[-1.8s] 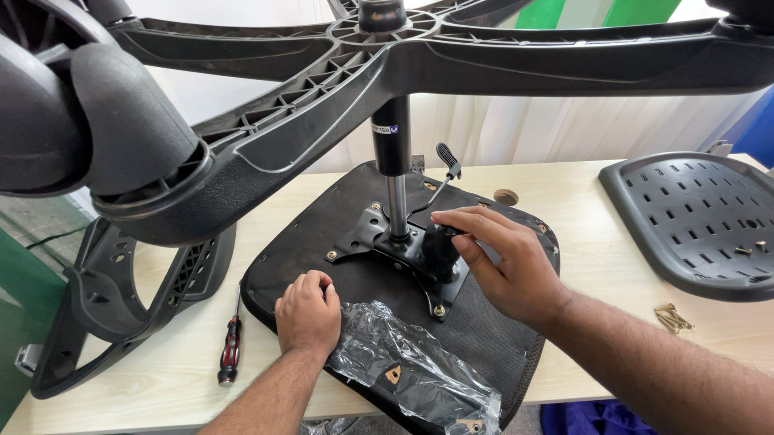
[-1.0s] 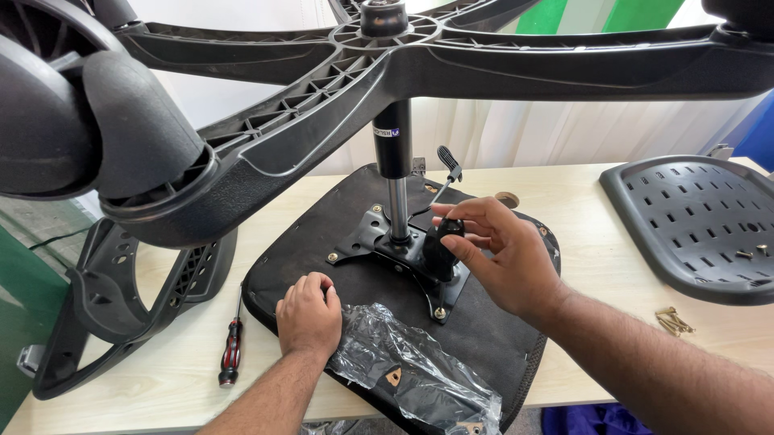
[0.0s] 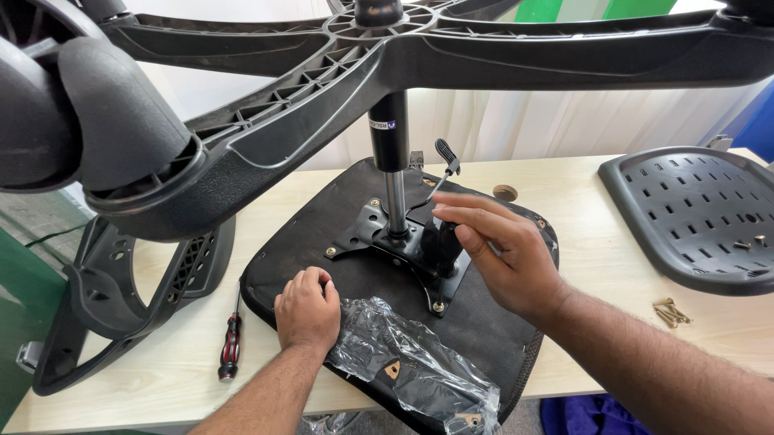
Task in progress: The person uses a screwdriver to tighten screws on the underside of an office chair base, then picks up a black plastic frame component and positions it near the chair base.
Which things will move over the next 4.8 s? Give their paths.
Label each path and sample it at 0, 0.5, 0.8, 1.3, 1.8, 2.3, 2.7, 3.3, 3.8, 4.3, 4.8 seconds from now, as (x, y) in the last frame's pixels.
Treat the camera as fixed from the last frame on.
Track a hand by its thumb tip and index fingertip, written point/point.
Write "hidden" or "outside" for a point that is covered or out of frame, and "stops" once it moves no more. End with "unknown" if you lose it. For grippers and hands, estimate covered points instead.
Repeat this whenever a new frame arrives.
right hand: (455, 229)/(435, 215) (460, 227)/(441, 208) (450, 236)/(446, 213) (443, 237)/(442, 219) (435, 245)/(443, 219) (437, 244)/(423, 220) (438, 253)/(433, 220) (446, 239)/(437, 213) (454, 230)/(438, 208) (455, 231)/(436, 208) (460, 227)/(439, 207)

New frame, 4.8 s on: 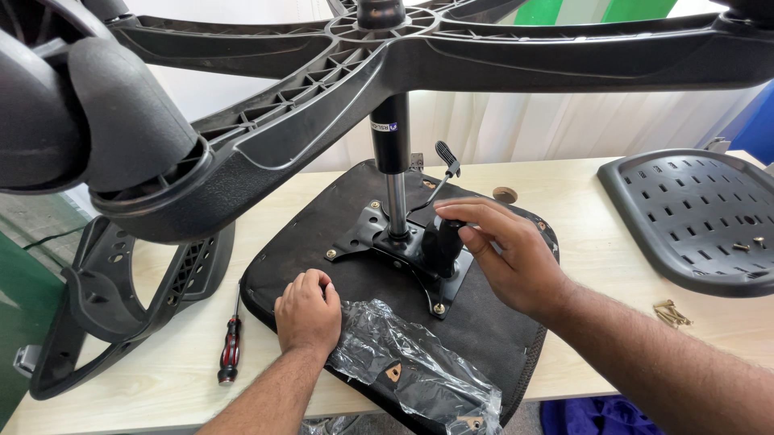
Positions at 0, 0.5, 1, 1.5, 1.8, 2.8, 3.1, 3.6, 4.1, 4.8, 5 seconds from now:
right hand: (458, 228)/(437, 208) (455, 227)/(436, 211) (455, 238)/(440, 206) (454, 235)/(443, 211) (456, 233)/(440, 215) (449, 237)/(441, 216) (453, 228)/(442, 211) (456, 227)/(445, 213) (468, 220)/(453, 211) (453, 230)/(441, 213) (456, 229)/(441, 211)

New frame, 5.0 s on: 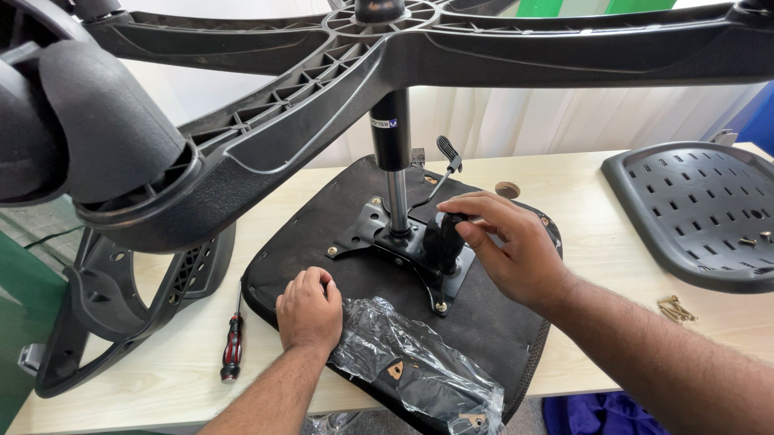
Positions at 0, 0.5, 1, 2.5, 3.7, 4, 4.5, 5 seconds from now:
right hand: (459, 226)/(444, 208) (448, 226)/(436, 199) (436, 234)/(434, 209) (452, 218)/(434, 210) (444, 227)/(434, 199) (461, 210)/(440, 194) (464, 211)/(447, 196) (463, 221)/(448, 200)

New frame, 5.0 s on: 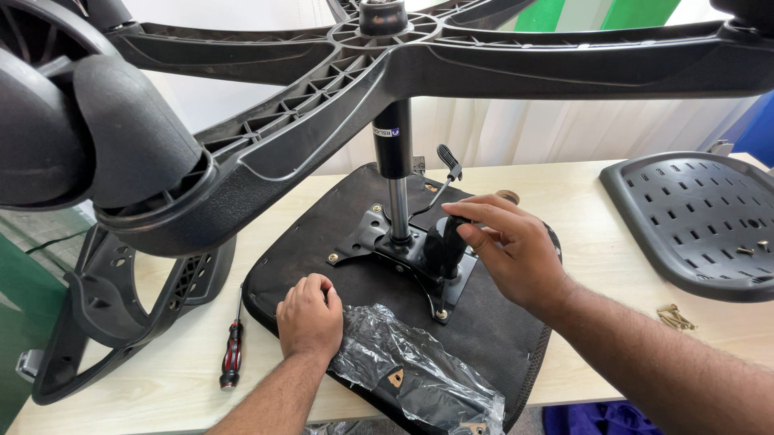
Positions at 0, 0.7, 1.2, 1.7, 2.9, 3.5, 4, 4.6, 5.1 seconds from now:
right hand: (462, 228)/(448, 208) (455, 227)/(444, 209) (449, 229)/(431, 215) (455, 227)/(438, 215) (451, 230)/(437, 213) (458, 224)/(440, 209) (448, 226)/(434, 208) (445, 235)/(432, 218) (445, 239)/(440, 217)

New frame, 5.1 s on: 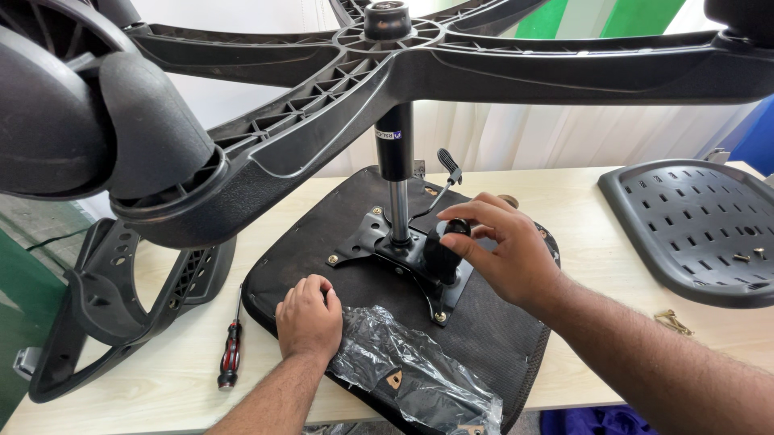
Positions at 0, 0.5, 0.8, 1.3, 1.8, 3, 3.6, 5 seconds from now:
black-handled screwdriver: (453, 244) (454, 244) (449, 243) (449, 245) (455, 244) (465, 247) (464, 246) (436, 245)
right hand: (446, 240)/(441, 218) (457, 231)/(443, 218) (459, 226)/(441, 214) (453, 233)/(443, 216) (460, 224)/(449, 214) (468, 237)/(449, 221) (445, 248)/(462, 230) (419, 243)/(430, 228)

